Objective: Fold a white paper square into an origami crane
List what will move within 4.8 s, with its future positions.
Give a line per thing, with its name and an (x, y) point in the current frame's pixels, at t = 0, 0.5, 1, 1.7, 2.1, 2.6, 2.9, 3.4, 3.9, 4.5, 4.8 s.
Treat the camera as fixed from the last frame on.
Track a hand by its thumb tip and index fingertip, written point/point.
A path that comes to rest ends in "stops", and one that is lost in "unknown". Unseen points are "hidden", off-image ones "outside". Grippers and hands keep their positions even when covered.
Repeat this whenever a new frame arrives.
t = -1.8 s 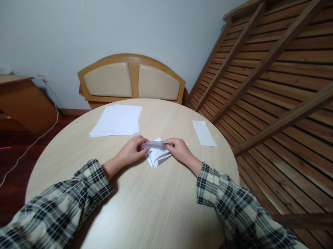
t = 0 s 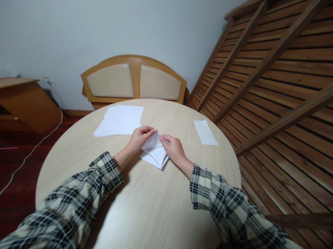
left hand: (156, 131)/(156, 133) (157, 129)/(158, 131) (159, 133)/(160, 131) (157, 137)/(157, 134) (157, 146)/(157, 140) (156, 145)/(158, 141) (156, 143)/(157, 141) (144, 140)/(147, 145) (144, 153)/(150, 146) (145, 146)/(145, 149) (149, 140)/(146, 146)
right hand: (160, 138)/(157, 139) (159, 139)/(157, 142) (162, 140)/(158, 139) (168, 146)/(162, 144) (168, 148)/(161, 147) (167, 148)/(164, 149) (166, 147)/(164, 148) (167, 147)/(166, 149) (167, 147)/(163, 145) stops

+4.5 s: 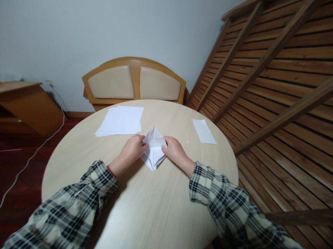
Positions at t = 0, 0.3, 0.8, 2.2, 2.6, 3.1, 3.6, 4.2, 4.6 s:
folded white origami paper: (153, 149) (153, 150) (153, 149) (159, 150) stops
left hand: (144, 145)/(145, 148) (148, 139)/(145, 145) (151, 136)/(149, 139) (148, 142)/(151, 146) (150, 146)/(154, 145) (153, 145)/(152, 146) (157, 147)/(151, 147) stops
right hand: (164, 146)/(161, 145) (164, 146)/(160, 145) (164, 146)/(160, 148) (159, 140)/(160, 143) (159, 139)/(160, 142) (157, 139)/(158, 142) (157, 140)/(158, 143) (158, 140)/(158, 143) (160, 148)/(156, 143)

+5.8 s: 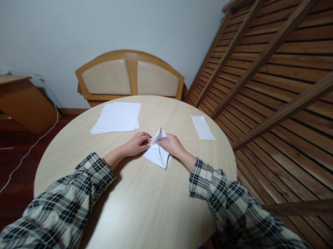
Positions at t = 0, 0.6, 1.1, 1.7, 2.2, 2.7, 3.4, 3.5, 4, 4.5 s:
folded white origami paper: (159, 149) (159, 150) (160, 149) (160, 147) (160, 141) stops
left hand: (150, 145)/(150, 146) (154, 148)/(151, 145) (150, 159)/(155, 152) (153, 166)/(157, 150) (156, 154)/(159, 145) (152, 159)/(159, 149) (156, 164)/(162, 151) (156, 165)/(163, 152) (156, 167)/(162, 152) (154, 167)/(162, 157)
right hand: (158, 143)/(158, 142) (158, 142)/(157, 140) (158, 142)/(158, 141) (158, 139)/(158, 138) (159, 134)/(159, 133) stops

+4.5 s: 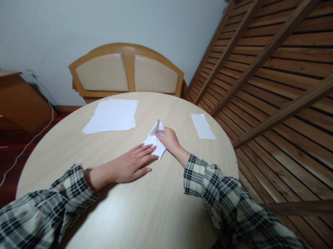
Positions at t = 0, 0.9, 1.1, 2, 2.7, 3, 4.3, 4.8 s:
folded white origami paper: (156, 140) (156, 141) (156, 141) (154, 149) (151, 151) (151, 156) (154, 157) (153, 161)
left hand: (150, 171)/(158, 159) (150, 172)/(160, 160) (150, 172)/(160, 161) (148, 142)/(147, 143) (147, 139)/(143, 145) (148, 144)/(146, 148) (149, 147)/(146, 150) (152, 147)/(143, 151)
right hand: (156, 133)/(157, 132) (157, 134)/(157, 133) (157, 135)/(157, 134) (154, 142)/(154, 142) (154, 137)/(155, 142) (155, 135)/(152, 132) (156, 129)/(154, 133) (153, 131)/(151, 135)

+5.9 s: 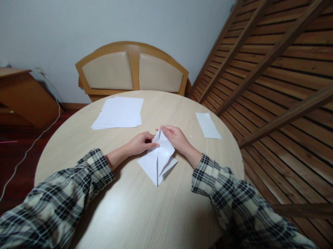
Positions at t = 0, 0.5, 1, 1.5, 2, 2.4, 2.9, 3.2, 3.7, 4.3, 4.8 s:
right hand: (159, 128)/(157, 133) (155, 135)/(157, 135) (154, 133)/(159, 136) (157, 127)/(164, 138) (154, 131)/(160, 137) (156, 132)/(161, 138) (155, 132)/(159, 139) (154, 134)/(160, 139) (156, 132)/(164, 138) stops

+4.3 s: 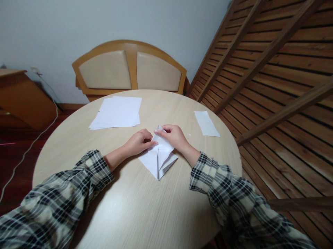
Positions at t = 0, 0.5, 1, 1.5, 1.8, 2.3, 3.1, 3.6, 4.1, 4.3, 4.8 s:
right hand: (155, 132)/(159, 136) (154, 131)/(161, 137) (156, 126)/(162, 136) (158, 125)/(159, 133) (155, 134)/(161, 139) (154, 134)/(160, 138) (156, 131)/(161, 136) stops

